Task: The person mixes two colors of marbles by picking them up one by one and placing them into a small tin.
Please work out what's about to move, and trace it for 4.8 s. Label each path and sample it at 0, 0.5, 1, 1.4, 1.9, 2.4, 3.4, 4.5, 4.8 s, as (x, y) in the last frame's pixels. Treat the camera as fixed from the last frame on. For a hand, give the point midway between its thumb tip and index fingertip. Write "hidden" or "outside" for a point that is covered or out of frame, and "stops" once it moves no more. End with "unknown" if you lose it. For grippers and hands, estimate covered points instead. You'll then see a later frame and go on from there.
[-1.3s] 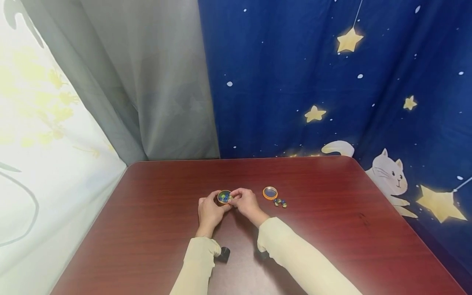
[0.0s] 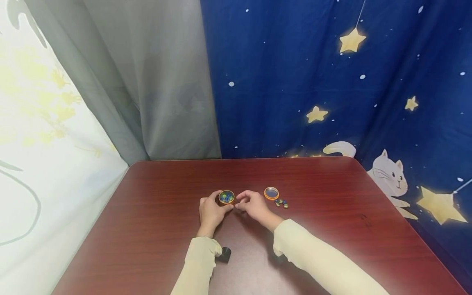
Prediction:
right hand: (232, 203) (237, 206) (242, 210) (246, 214) (253, 218) (259, 220) (275, 215) (280, 210) (280, 209)

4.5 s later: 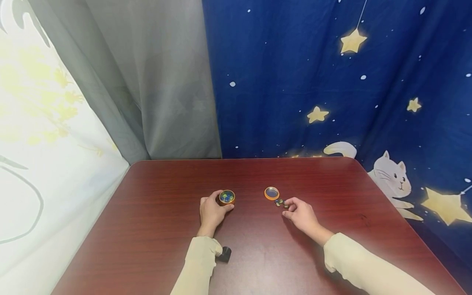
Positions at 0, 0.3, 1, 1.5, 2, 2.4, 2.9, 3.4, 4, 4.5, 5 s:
yellow-green glass marble: (286, 206) (286, 206) (286, 207) (283, 209) (281, 208) (275, 208) (258, 207) (244, 205) (234, 202) (231, 199) (230, 199)
right hand: (280, 210) (281, 209) (280, 208) (279, 211) (278, 210) (271, 210) (253, 209) (240, 207) (230, 201) (227, 201) (226, 201)

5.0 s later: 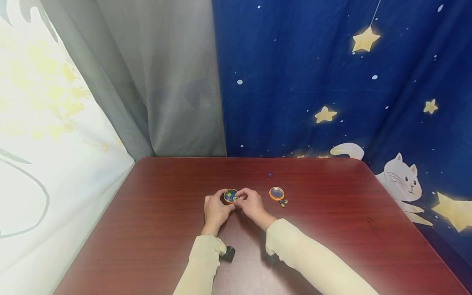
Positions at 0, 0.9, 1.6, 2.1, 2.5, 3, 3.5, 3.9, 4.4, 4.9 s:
right hand: (231, 200) (232, 196) (233, 192) (234, 187) (238, 183) (239, 180) (240, 175) (241, 174) stops

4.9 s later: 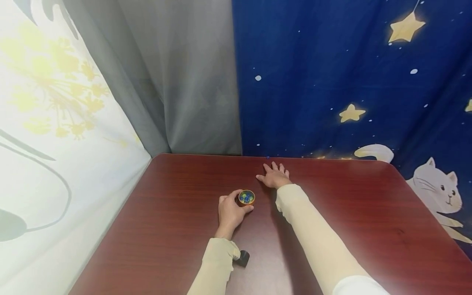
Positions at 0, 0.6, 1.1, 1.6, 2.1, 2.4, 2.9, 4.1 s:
blue glass marble: (268, 157) (268, 157) (268, 157) (266, 162) (265, 165) (263, 170) hidden (267, 194)

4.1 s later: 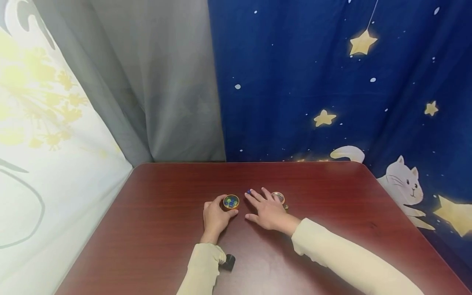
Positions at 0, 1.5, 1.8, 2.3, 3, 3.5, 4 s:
blue glass marble: (249, 192) (235, 202) (235, 203) hidden hidden hidden hidden
right hand: (241, 206) (231, 217) (231, 217) (234, 218) (245, 219) (256, 220) (267, 216)

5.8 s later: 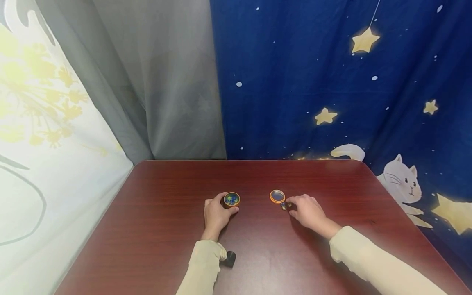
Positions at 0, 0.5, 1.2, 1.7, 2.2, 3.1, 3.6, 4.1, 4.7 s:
green glass marble: (288, 205) (287, 204) (287, 204) (284, 205) (275, 207) (255, 207) (244, 204) (239, 203) (235, 201)
right hand: (284, 209) (284, 207) (283, 206) (279, 207) (270, 208) (249, 207) (238, 206) (233, 204) (230, 202)

